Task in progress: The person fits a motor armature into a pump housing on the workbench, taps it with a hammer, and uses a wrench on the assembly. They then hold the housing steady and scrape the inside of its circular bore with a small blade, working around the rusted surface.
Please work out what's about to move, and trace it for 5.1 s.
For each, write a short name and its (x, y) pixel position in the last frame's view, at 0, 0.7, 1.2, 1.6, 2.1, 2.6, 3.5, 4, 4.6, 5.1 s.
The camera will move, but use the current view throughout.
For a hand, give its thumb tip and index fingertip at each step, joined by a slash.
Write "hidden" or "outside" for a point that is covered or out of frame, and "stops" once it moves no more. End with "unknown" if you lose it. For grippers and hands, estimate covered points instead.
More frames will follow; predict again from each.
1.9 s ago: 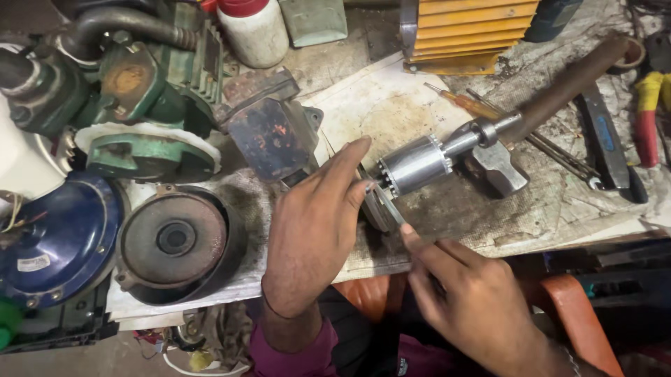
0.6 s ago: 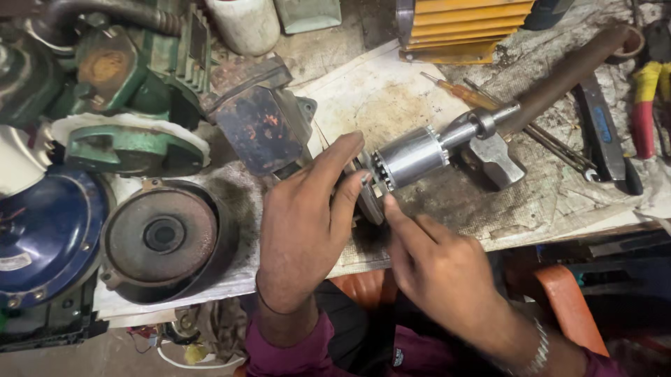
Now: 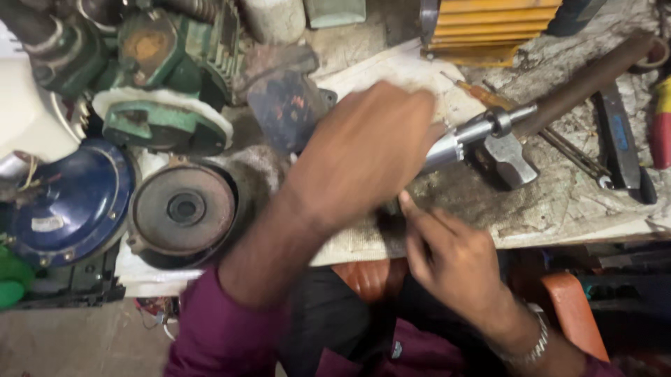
silver motor armature: (440, 153) (427, 154) stops
thin file with black and yellow handle: (406, 202) (400, 183) (404, 195) (405, 184) (405, 202) (399, 178) (400, 180) (403, 195) (400, 203) (397, 179)
left hand: (417, 133)/(398, 143) (454, 168)/(439, 145) (445, 169)/(419, 132) (451, 168)/(436, 139) (448, 168)/(454, 128) (448, 172)/(471, 110) (455, 160)/(467, 105) (456, 158)/(473, 86) (453, 167)/(477, 82) (456, 166)/(470, 77)

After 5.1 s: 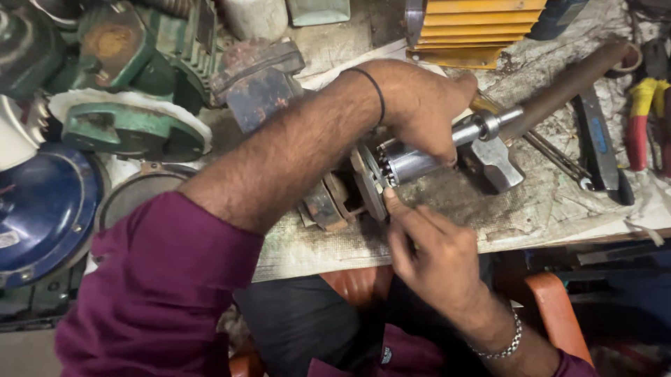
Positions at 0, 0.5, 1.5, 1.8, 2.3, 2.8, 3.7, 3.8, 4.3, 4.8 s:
thin file with black and yellow handle: (384, 185) (396, 198) (392, 211) (388, 203) (393, 214) (391, 195) (403, 210) (390, 193) (392, 207) (392, 190)
left hand: (443, 172)/(455, 81) (443, 174)/(452, 91) (441, 177)/(450, 105) (440, 180)/(446, 110) (433, 183)/(452, 111) (445, 176)/(454, 98) (445, 162)/(457, 97) (444, 170)/(453, 95) (438, 173)/(459, 90) (435, 170)/(460, 107)
right hand: (395, 231)/(392, 207) (406, 228)/(406, 202) (402, 246)/(395, 212) (408, 244)/(403, 214) (402, 244)/(399, 216) (404, 237)/(400, 210) (409, 237)/(407, 214) (399, 229)/(401, 213) (399, 236)/(396, 210) (403, 226)/(398, 202)

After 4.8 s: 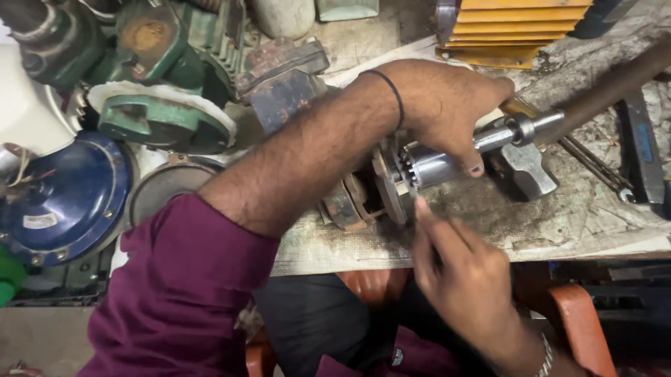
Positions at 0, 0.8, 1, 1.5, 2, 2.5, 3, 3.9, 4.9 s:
thin file with black and yellow handle: (413, 192) (407, 195) (410, 195) (412, 200) (412, 191) (411, 197) (406, 207) (410, 210) (412, 202)
left hand: (459, 173)/(489, 108) (461, 176)/(495, 99) (457, 172)/(487, 99) (457, 172)/(473, 97) (459, 167)/(473, 114) (457, 178)/(478, 100) (453, 178)/(468, 102) (461, 179)/(478, 94) (471, 165)/(479, 86)
right hand: (423, 229)/(419, 203) (419, 230)/(413, 205) (422, 229)/(416, 204) (421, 227)/(417, 204) (419, 227)/(416, 216) (415, 225)/(417, 222) (416, 229)/(413, 212) (419, 238)/(415, 217) (416, 232)/(416, 209)

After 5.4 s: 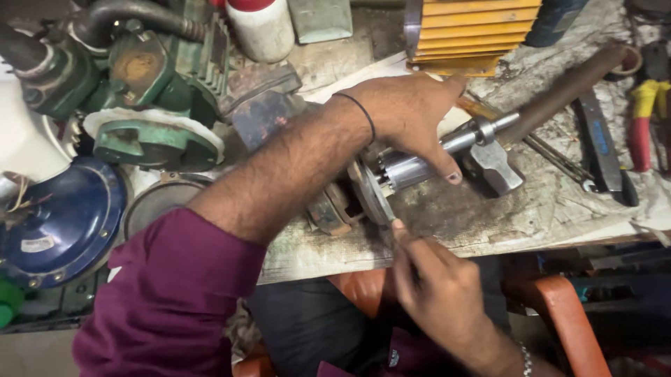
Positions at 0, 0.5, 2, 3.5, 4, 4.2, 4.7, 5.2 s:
silver motor armature: (411, 168) (413, 169) (420, 163) (383, 167) (382, 165) (383, 166) (417, 165) (382, 143)
rusty dark pump housing: (266, 117) (266, 117) (266, 117) (263, 133) (262, 133) (264, 130) (291, 137) (292, 223)
thin file with black and yellow handle: (390, 215) (389, 196) (584, 124) stops
small steel wrench: hidden hidden outside outside outside outside (610, 178) (589, 183)
left hand: (452, 177)/(465, 85) (436, 175)/(457, 101) (388, 224)/(369, 165) (242, 148)/(250, 112) (237, 145)/(257, 108) (242, 141)/(258, 110) (287, 152)/(275, 116) (315, 243)/(255, 224)
right hand: (401, 238)/(397, 215) (399, 234)/(398, 217) (618, 145)/(622, 132) outside outside outside (622, 171)/(620, 158) (577, 181)/(606, 158)

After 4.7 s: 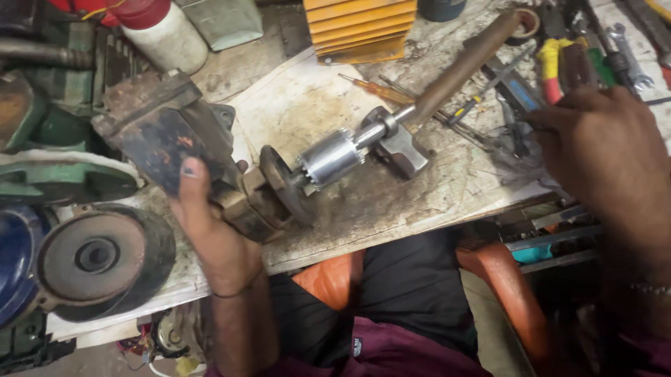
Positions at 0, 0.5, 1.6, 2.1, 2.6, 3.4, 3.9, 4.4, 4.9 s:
silver motor armature: (331, 158) (286, 143) (269, 122) (268, 108) stops
rusty dark pump housing: (189, 152) (200, 238) (208, 187) (214, 182) (217, 183) (207, 174) (207, 172) (208, 172) (212, 169)
small steel wrench: (521, 141) (506, 149) (324, 187) (298, 167) (281, 153) (315, 174) (359, 137) (348, 208) (354, 226)
left hand: (188, 167)/(178, 132) (232, 252)/(181, 240) (302, 211)/(209, 245) (324, 183)/(239, 222) (364, 262)/(315, 222) (284, 177)/(292, 172) (294, 181)/(299, 186) (299, 182)/(305, 182) (294, 183)/(301, 178)
right hand: (542, 131)/(539, 118) (505, 146)/(529, 120) (364, 179)/(361, 164) (344, 148)/(344, 133) (315, 141)/(329, 105) (354, 186)/(353, 164) (392, 149)/(391, 125) (365, 200)/(356, 183) (361, 204)/(350, 188)

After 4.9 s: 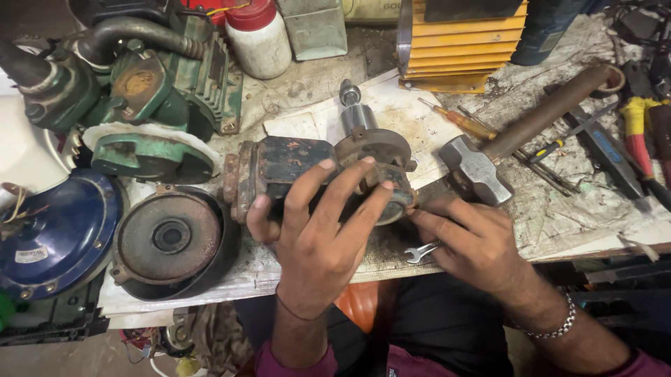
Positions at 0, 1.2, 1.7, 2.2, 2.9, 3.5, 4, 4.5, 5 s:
small steel wrench: (428, 249) (426, 253) (430, 244) (427, 251) (429, 246) (423, 252) (422, 257) (422, 259) (428, 275)
left hand: (371, 197)/(379, 193) (371, 193)/(374, 197) (364, 198)/(377, 196) (365, 201)/(382, 194) (380, 191)/(371, 198) (375, 187)/(363, 201) (383, 191)/(364, 196) (376, 193)/(369, 198) (381, 192)/(372, 185)
right hand: (420, 229)/(416, 211) (422, 223)/(420, 210) (413, 224)/(423, 207) (423, 231)/(417, 211) (417, 224)/(423, 207) (422, 232)/(419, 212) (421, 241)/(416, 222) (417, 239)/(416, 223) (417, 250)/(418, 234)

